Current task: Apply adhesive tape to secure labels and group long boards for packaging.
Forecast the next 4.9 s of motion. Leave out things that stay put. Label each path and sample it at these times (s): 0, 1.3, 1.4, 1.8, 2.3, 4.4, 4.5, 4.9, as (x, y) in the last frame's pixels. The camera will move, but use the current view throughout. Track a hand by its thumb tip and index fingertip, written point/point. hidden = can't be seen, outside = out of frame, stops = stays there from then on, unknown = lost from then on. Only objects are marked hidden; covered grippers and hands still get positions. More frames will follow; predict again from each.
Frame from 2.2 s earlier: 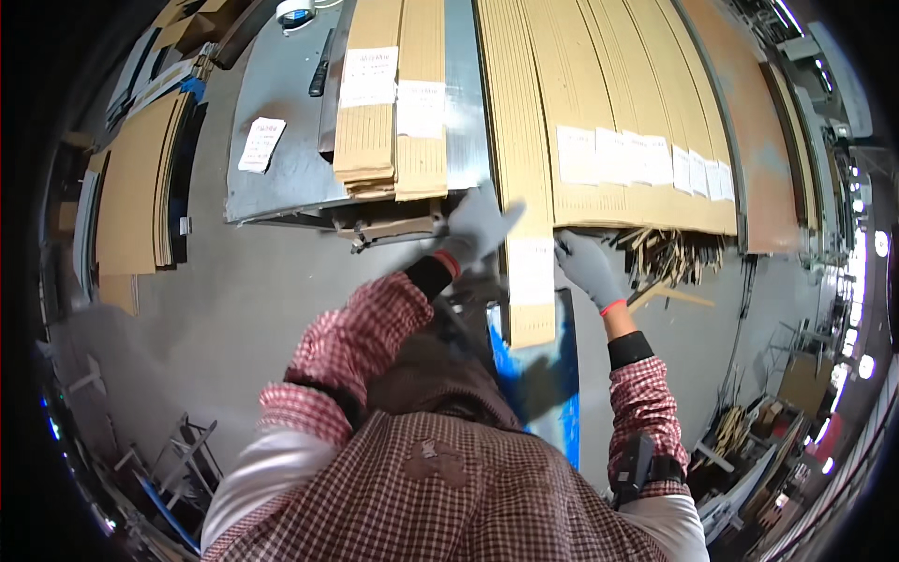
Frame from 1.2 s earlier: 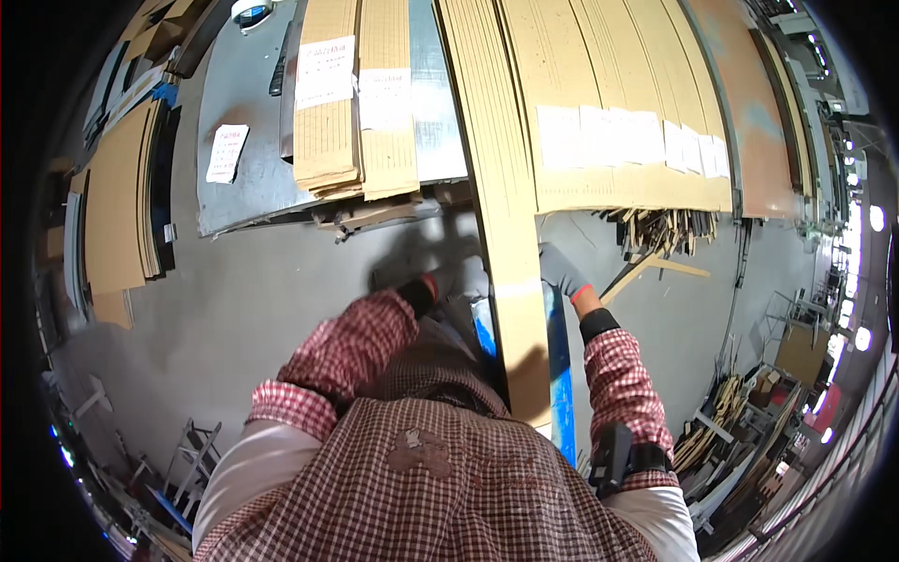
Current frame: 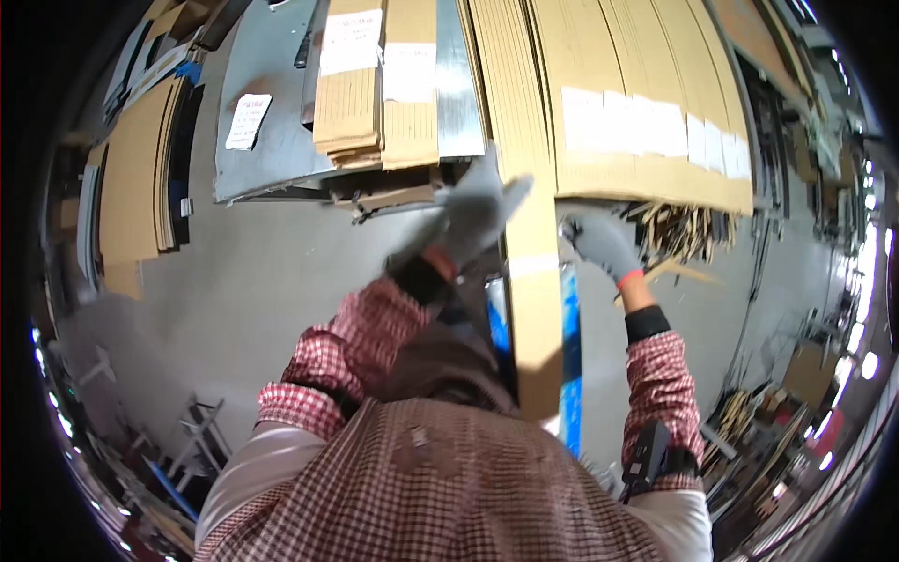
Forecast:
bundle of long tan boards: (531, 232) (531, 232) (531, 232) (535, 270) (546, 357) (364, 402) (367, 400) (372, 385)
roll of white tape: (567, 229) hidden hidden hidden (589, 258) (384, 379) (386, 378) (393, 361)
left hand: (546, 265)/(535, 236) (493, 274)/(488, 240) (511, 280)/(510, 248) (478, 275)/(476, 257) (558, 276)/(561, 251) (335, 387)/(326, 376) (337, 385)/(329, 372) (342, 379)/(339, 361)
right hand: (568, 230)/(572, 230) (526, 246)/(531, 241) (536, 256)/(539, 253) (511, 288)/(549, 244) (566, 283)/(566, 268) (369, 393)/(375, 377) (371, 392)/(376, 378) (381, 379)/(387, 358)

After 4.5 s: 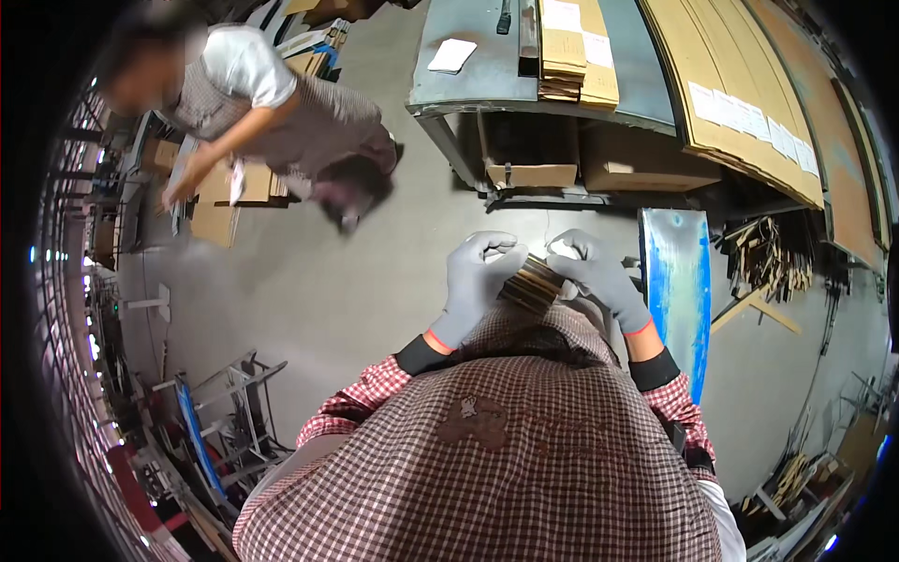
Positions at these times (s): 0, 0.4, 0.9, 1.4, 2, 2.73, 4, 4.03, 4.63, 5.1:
bundle of long tan boards: (531, 285) (550, 273) (554, 292) (561, 302) (546, 297) (493, 185) outside outside (604, 24) (604, 24)
roll of white tape: (565, 250) (579, 227) (586, 230) (576, 265) (573, 259) hidden (615, 187) (606, 169) (709, 211) (717, 243)
left hand: (512, 253)/(504, 242) (523, 242)/(518, 232) (526, 255)/(517, 236) (562, 248)/(565, 236) (561, 256)/(574, 240) (484, 169)/(481, 158) outside outside (676, 91)/(674, 96) (676, 117)/(653, 120)
right hand: (549, 261)/(551, 256) (567, 240)/(568, 231) (577, 244)/(578, 228) (558, 299)/(562, 245) (554, 281)/(557, 242) (528, 226)/(527, 179) (647, 173)/(644, 174) (628, 144)/(623, 148) (705, 205)/(703, 210) (706, 232)/(714, 245)

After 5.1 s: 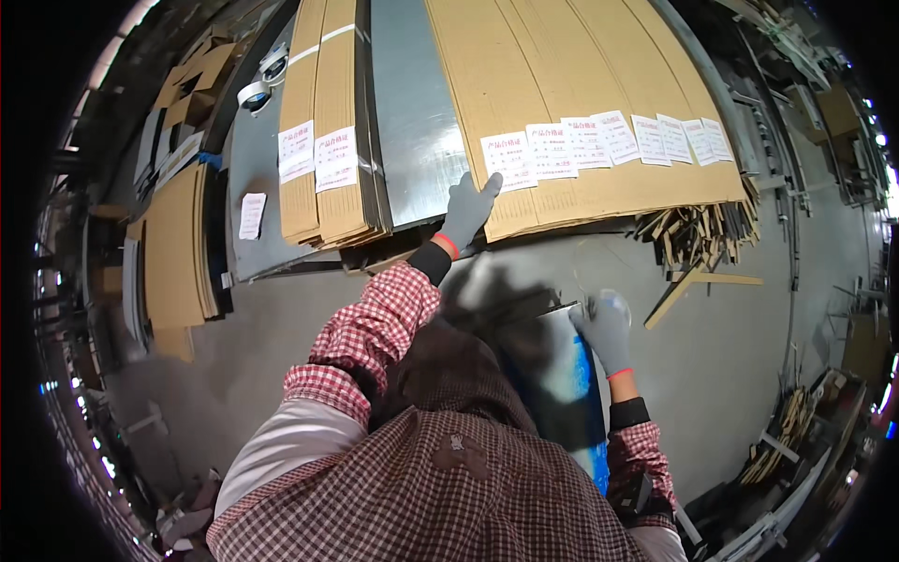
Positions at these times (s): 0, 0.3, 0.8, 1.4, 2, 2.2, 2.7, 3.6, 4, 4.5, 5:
bundle of long tan boards: (479, 84) (479, 84) (507, 200) (504, 208) (508, 212) (505, 212) (506, 205) (483, 205) (483, 205) (487, 176) (493, 198)
roll of white tape: (584, 309) (521, 247) (548, 285) (578, 331) (574, 331) (574, 330) (579, 318) (526, 335) (572, 299) (468, 308) (567, 297)
left hand: (497, 177)/(479, 182) (502, 176)/(482, 171) (537, 325)/(508, 301) (514, 343)/(513, 328) (526, 340)/(530, 330) (526, 337)/(533, 332) (515, 315)/(516, 307) (513, 371)/(512, 303) (506, 310)/(509, 299) (462, 275)/(489, 273) (555, 322)/(558, 288)
right hand: (566, 303)/(582, 311) (543, 209)/(527, 220) (541, 359)/(548, 341) (561, 351)/(570, 319) (556, 351)/(558, 318) (557, 350)/(561, 319) (561, 342)/(568, 312) (530, 364)/(516, 320) (569, 299)/(567, 288) (521, 325)/(559, 285) (569, 306)/(572, 288)

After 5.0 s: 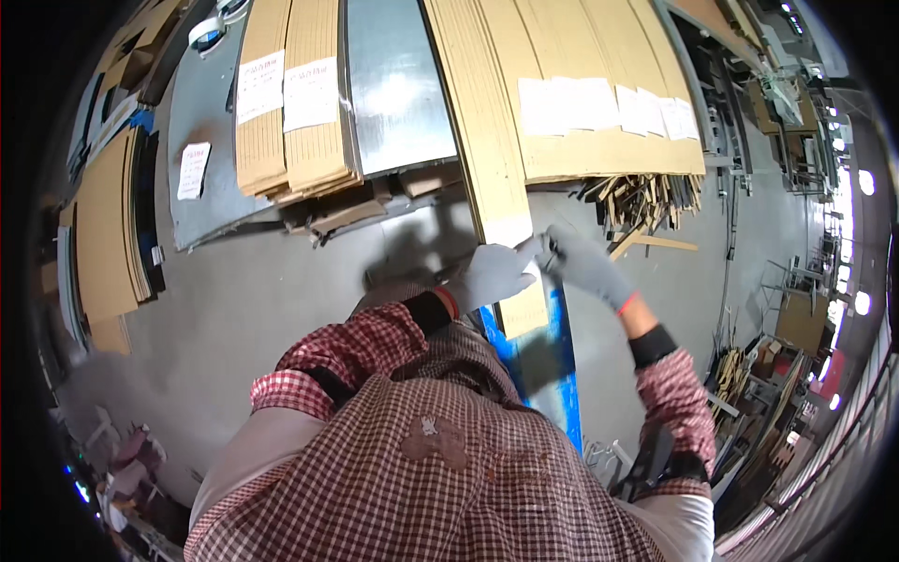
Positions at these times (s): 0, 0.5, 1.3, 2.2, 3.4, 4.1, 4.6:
bundle of long tan boards: (487, 148) (479, 121) (502, 219) (501, 227) (514, 247) (518, 314) (528, 312)
roll of white tape: (542, 253) (612, 234) (534, 280) hidden (547, 237) (552, 241) hidden
left hand: (529, 277)/(531, 243) (537, 265)/(520, 268) (515, 297)/(496, 246) (501, 274)/(510, 258) (523, 231)/(522, 220) (489, 266)/(450, 210) (486, 265)/(490, 247)
right hand: (545, 261)/(546, 243) (583, 238)/(584, 238) (543, 300)/(517, 285) (494, 289)/(531, 245) (548, 239)/(548, 239) (551, 253)/(537, 240) (526, 238)/(522, 233)

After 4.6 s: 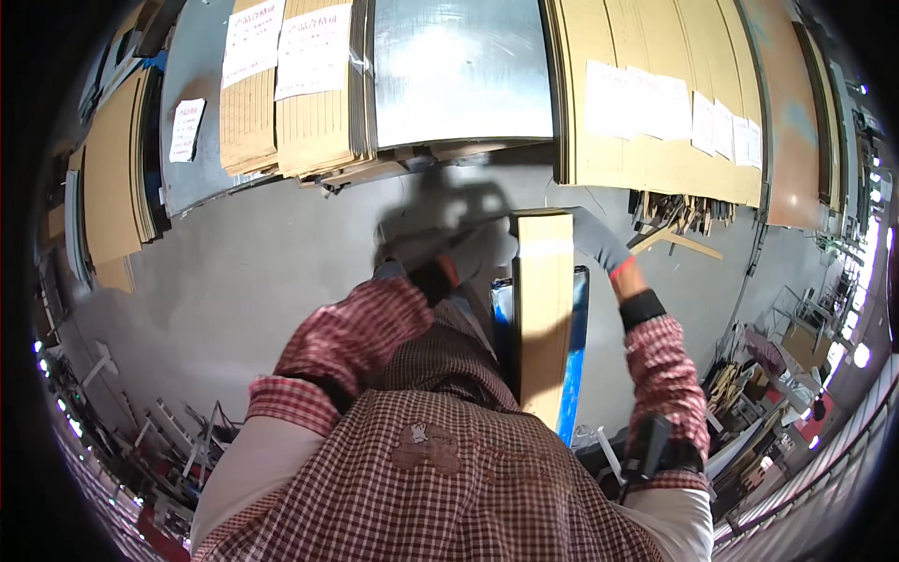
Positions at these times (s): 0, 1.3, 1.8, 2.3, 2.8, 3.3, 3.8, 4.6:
bundle of long tan boards: (545, 316) (550, 356) (546, 314) outside outside stops
bundle of long tan boards: (594, 56) (594, 56) (594, 56) (594, 56) (594, 56) (594, 56) (637, 126) (598, 147)
roll of white tape: hidden (645, 244) (619, 262) (574, 376) (604, 278) (582, 200) (618, 288) (603, 301)
left hand: (507, 253)/(514, 234) (580, 283)/(591, 258) (519, 132)/(516, 116) (418, 21)/outside (560, 135)/(521, 110) (568, 109)/(524, 92) (579, 226)/(559, 199) (570, 321)/(580, 279)
right hand: (557, 235)/(553, 227) (600, 254)/(603, 251) (615, 259)/(615, 248) (580, 371)/(584, 353) (588, 275)/(595, 275) (610, 174)/(582, 176) (606, 254)/(585, 248) (616, 330)/(603, 305)

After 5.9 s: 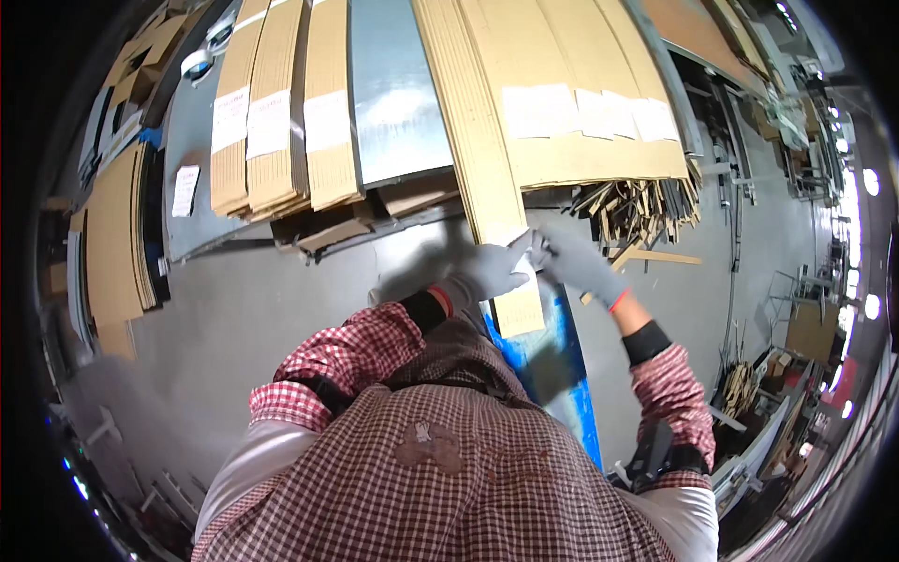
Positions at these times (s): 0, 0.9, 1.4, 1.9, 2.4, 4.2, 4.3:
bundle of long tan boards: (482, 148) (504, 222) (496, 229) (496, 231) (500, 224) (525, 322) (522, 320)
roll of white tape: (539, 250) (549, 267) (554, 278) (555, 277) (556, 277) (545, 242) (557, 232)
left hand: (523, 276)/(525, 253) (514, 261)/(491, 256) (479, 304)/(469, 267) (459, 280)/(468, 280) (533, 278)/(537, 263) (518, 301)/(509, 270) (488, 296)/(473, 261)
right hand: (536, 259)/(536, 252) (552, 280)/(553, 276) (552, 286)/(534, 273) (505, 280)/(534, 239) (542, 286)/(546, 258) (547, 267)/(546, 266) (550, 264)/(538, 258)

